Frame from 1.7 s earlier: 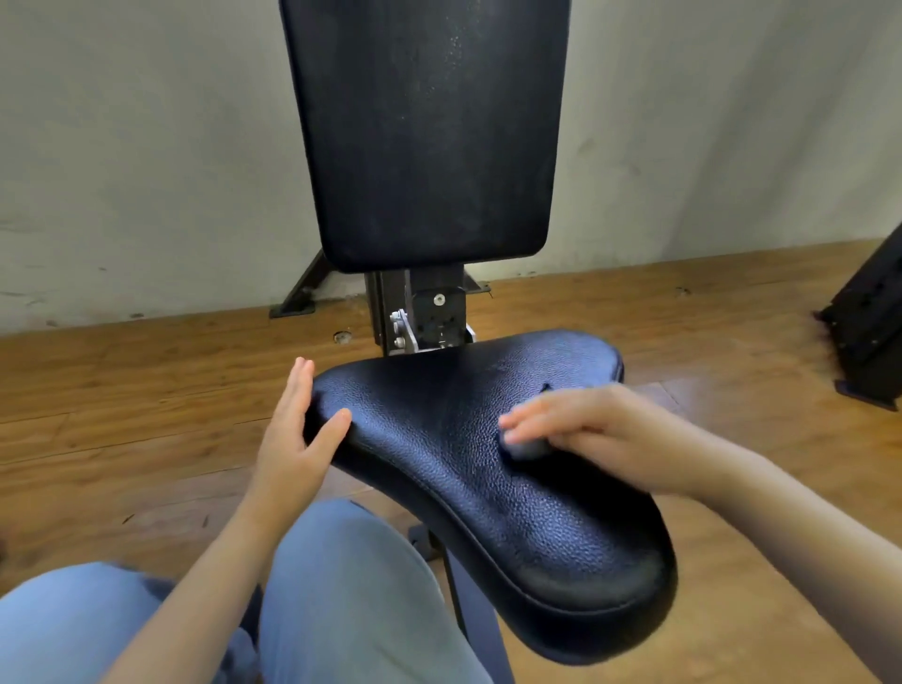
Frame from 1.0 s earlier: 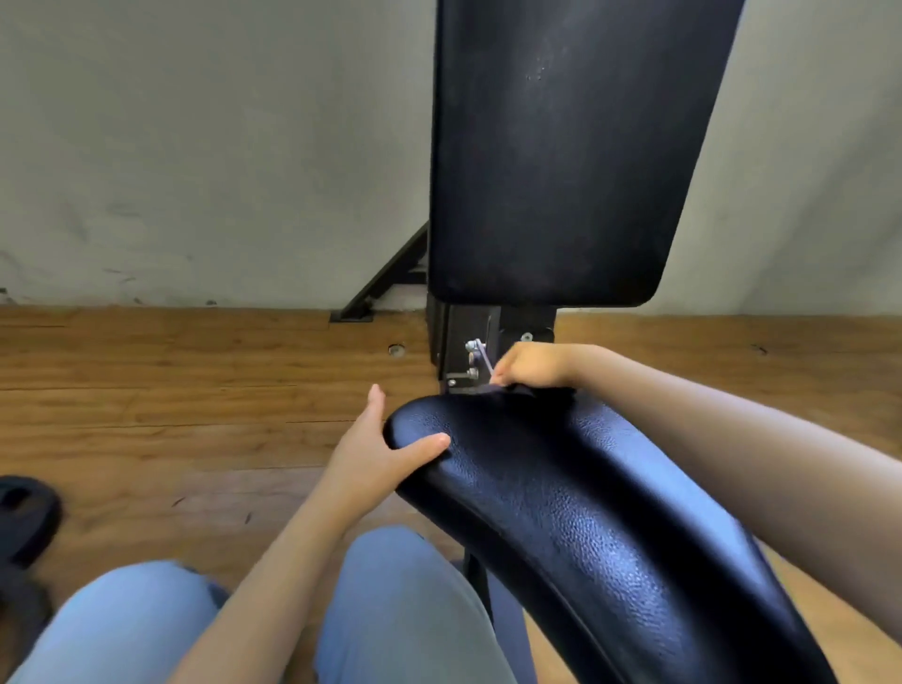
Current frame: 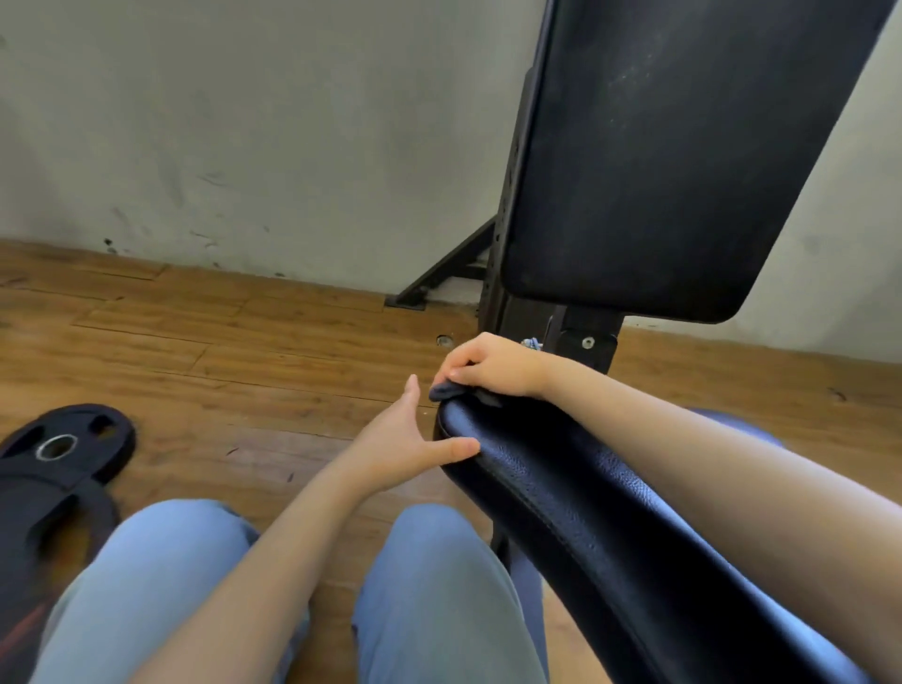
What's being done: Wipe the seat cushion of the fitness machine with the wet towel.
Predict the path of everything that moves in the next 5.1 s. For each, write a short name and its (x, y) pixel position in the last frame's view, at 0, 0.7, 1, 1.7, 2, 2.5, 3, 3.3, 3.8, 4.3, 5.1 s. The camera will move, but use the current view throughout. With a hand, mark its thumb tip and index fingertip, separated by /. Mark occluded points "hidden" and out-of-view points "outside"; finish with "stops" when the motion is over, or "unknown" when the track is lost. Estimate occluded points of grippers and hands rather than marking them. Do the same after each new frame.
dark gray and yellow towel: (459, 392) (443, 398) (464, 402) (423, 434) (476, 406) (583, 477) (453, 379) (421, 443) (565, 389) (672, 408) (783, 482)
left hand: (476, 438)/(416, 365) (459, 473)/(400, 372) (458, 489)/(406, 373) (447, 484)/(390, 378) (446, 494)/(404, 377) (457, 462)/(445, 389) (381, 347)/(400, 351) (404, 356)/(420, 359) (434, 381)/(441, 361) (499, 432)/(501, 390) (490, 427)/(498, 409)
right hand: (452, 378)/(437, 392) (427, 392)/(425, 399) (456, 468)/(441, 469) (411, 443)/(434, 441) (467, 501)/(470, 509) (587, 613)/(578, 621) (422, 431)/(429, 436) (408, 431)/(424, 447) (569, 386)/(567, 400) (671, 401)/(668, 415) (791, 459)/(767, 444)

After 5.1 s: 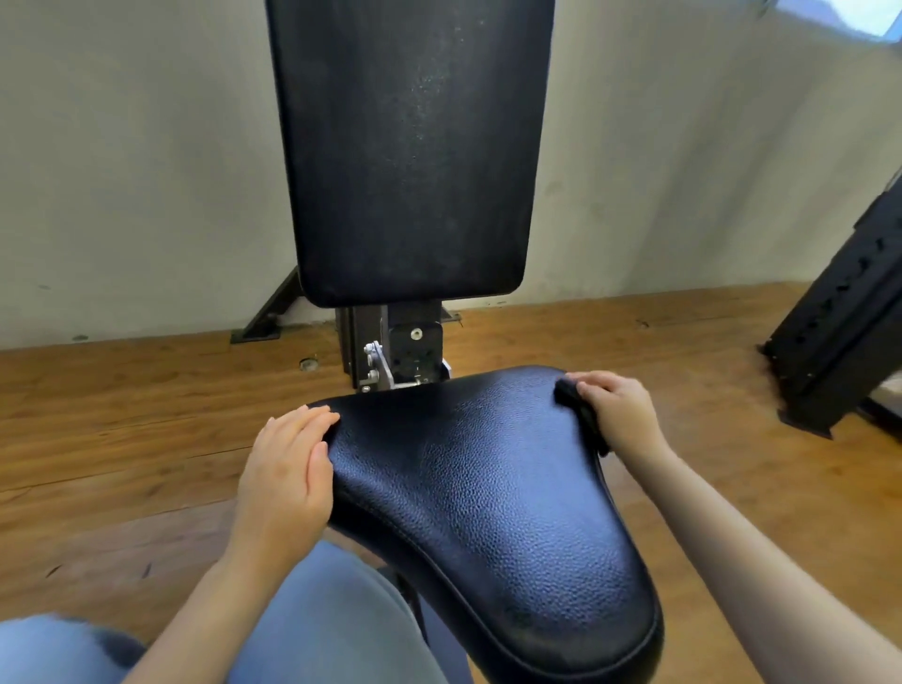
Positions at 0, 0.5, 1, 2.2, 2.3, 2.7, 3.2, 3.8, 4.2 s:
dark gray and yellow towel: (579, 408) (597, 411) (594, 412) (604, 487) (587, 468) (632, 591) (622, 646) (609, 683) (543, 620)
left hand: (317, 442)/(333, 421) (315, 441)/(333, 421) (315, 442)/(330, 419) (311, 444)/(328, 418) (311, 445)/(327, 418) (307, 443)/(324, 417) (312, 441)/(324, 411) outside/(533, 582) (437, 613)/(482, 557)
right hand: (580, 387)/(563, 381) (596, 393)/(588, 387) (600, 395)/(590, 381) (613, 480)/(588, 459) (592, 459)/(570, 448) (538, 639)/(498, 616) (570, 672)/(559, 620) outside/(603, 639) (493, 674)/(478, 591)

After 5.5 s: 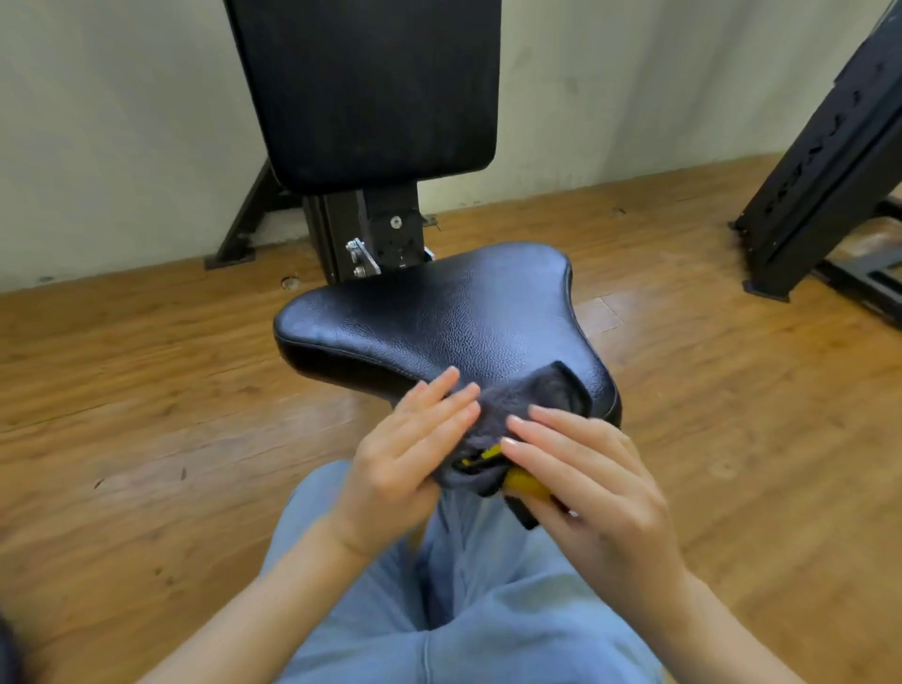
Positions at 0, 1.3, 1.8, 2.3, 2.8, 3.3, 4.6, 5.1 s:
dark gray and yellow towel: (510, 434) (504, 434) (462, 398) (349, 343) (273, 339) (329, 312) (449, 282) (481, 322)
left hand: (436, 433)/(482, 390) (480, 439)/(481, 397) (464, 452)/(435, 358) (340, 379)/(331, 324) (293, 363)/(290, 349) (331, 338)/(340, 315) (436, 290)/(448, 264) (461, 335)/(469, 288)
right hand: (524, 460)/(511, 431) (509, 461)/(478, 418) (502, 316)/(497, 299) (501, 269)/(489, 271) (499, 277)/(479, 278) (508, 265)/(492, 266) (451, 281)/(443, 270) (470, 349)/(462, 329)

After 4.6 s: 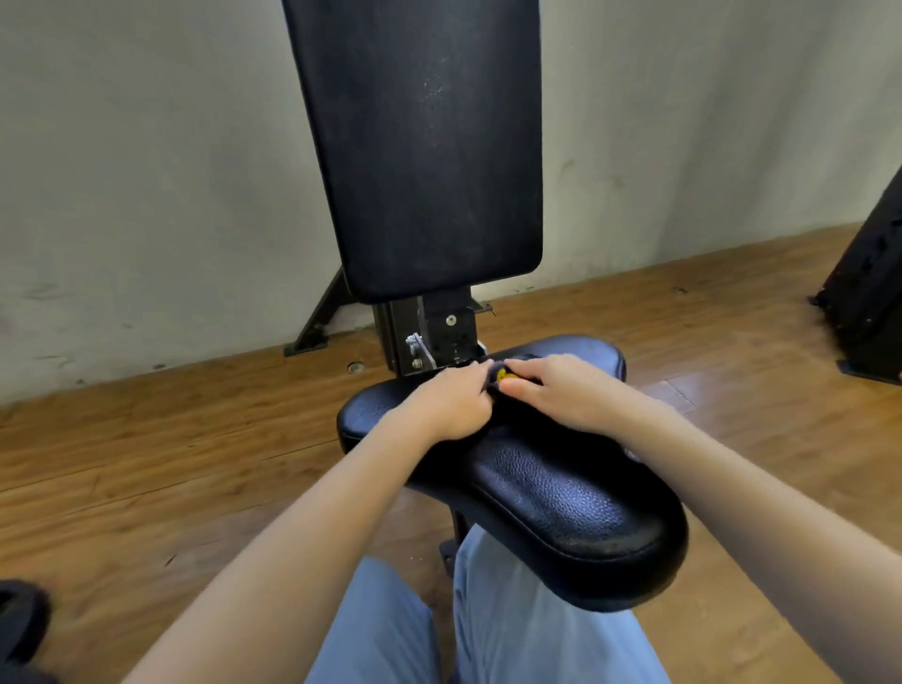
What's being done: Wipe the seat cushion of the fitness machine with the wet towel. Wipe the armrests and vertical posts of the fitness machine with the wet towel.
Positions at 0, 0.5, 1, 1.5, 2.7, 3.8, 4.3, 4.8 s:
dark gray and yellow towel: (499, 378) (530, 422) (546, 404) (608, 503) (328, 280) outside outside hidden
left hand: (486, 386)/(499, 359) (510, 434)/(518, 385) (536, 422)/(523, 375) (609, 549)/(591, 447) (317, 279)/(317, 261) outside outside unknown
right hand: (500, 379)/(493, 367) (519, 451)/(511, 429) (550, 419)/(542, 415) (597, 532)/(567, 482) (329, 252)/(318, 246) outside outside unknown

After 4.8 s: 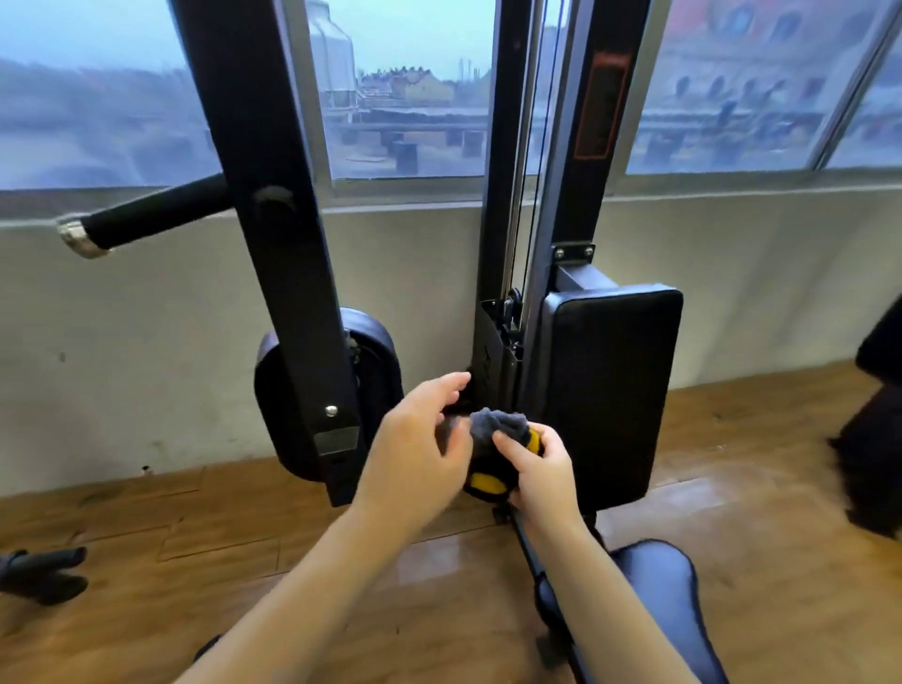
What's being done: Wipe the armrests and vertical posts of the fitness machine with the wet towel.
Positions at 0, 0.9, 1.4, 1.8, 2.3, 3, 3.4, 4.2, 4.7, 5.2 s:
dark gray and yellow towel: (493, 448) (409, 310) (440, 399) (412, 333) (375, 330) (396, 398) (370, 314) (429, 407) (430, 429) (426, 379)
left hand: (468, 409)/(472, 362) (366, 301)/(310, 260) (367, 303)/(318, 261) (356, 298)/(309, 257) (341, 312)/(287, 269) (322, 331)/(256, 294) (348, 334)/(304, 315) (368, 340)/(309, 325) (367, 340)/(315, 324) (377, 336)/(336, 319)
right hand: (492, 434)/(500, 423) (404, 311)/(394, 293) (444, 397)/(432, 389) (407, 338)/(399, 327) (368, 334)/(351, 319) (387, 392)/(379, 383) (368, 314)/(361, 294) (423, 395)/(419, 387) (428, 425)/(429, 413) (424, 393)/(413, 382)

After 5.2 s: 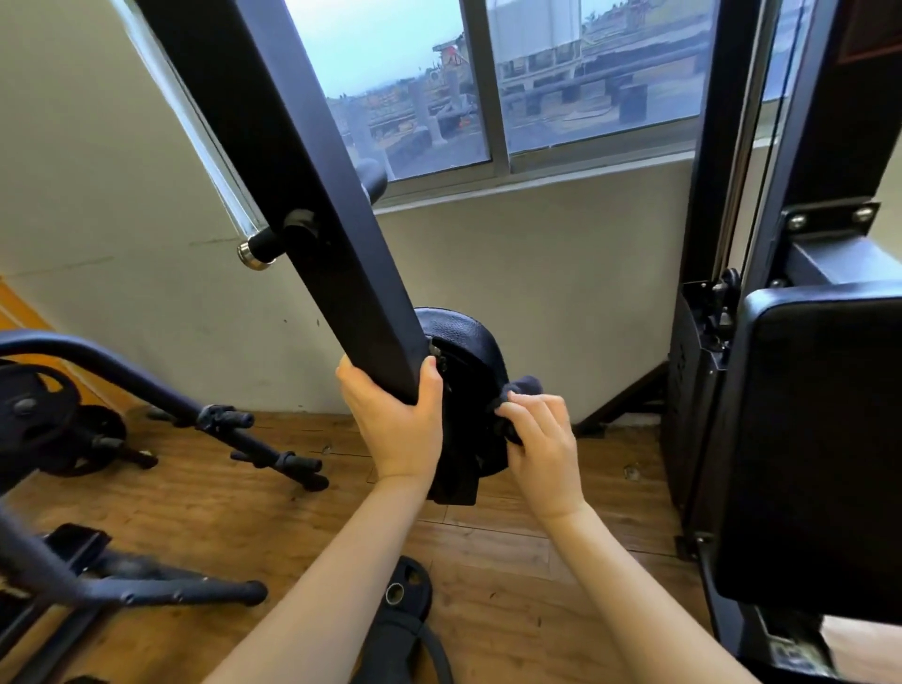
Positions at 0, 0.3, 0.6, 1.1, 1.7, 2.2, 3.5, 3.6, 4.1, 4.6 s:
dark gray and yellow towel: (516, 402) (477, 351) (504, 412) (515, 435) (530, 399) (519, 443) (520, 435) (524, 444) (524, 421) (529, 458)
left hand: (435, 357)/(381, 340) (441, 351)/(382, 341) (446, 351)/(386, 335) (443, 352)/(384, 336) (434, 354)/(374, 339) (418, 359)/(359, 343) (421, 357)/(363, 340) (420, 358)/(362, 341) (429, 355)/(369, 339) (434, 352)/(373, 336)
right hand: (510, 419)/(501, 403) (463, 379)/(454, 354) (490, 440)/(473, 423) (502, 458)/(492, 441) (524, 409)/(520, 390) (518, 450)/(514, 439) (526, 444)/(517, 424) (530, 450)/(519, 442) (525, 433)/(520, 406) (532, 472)/(524, 460)

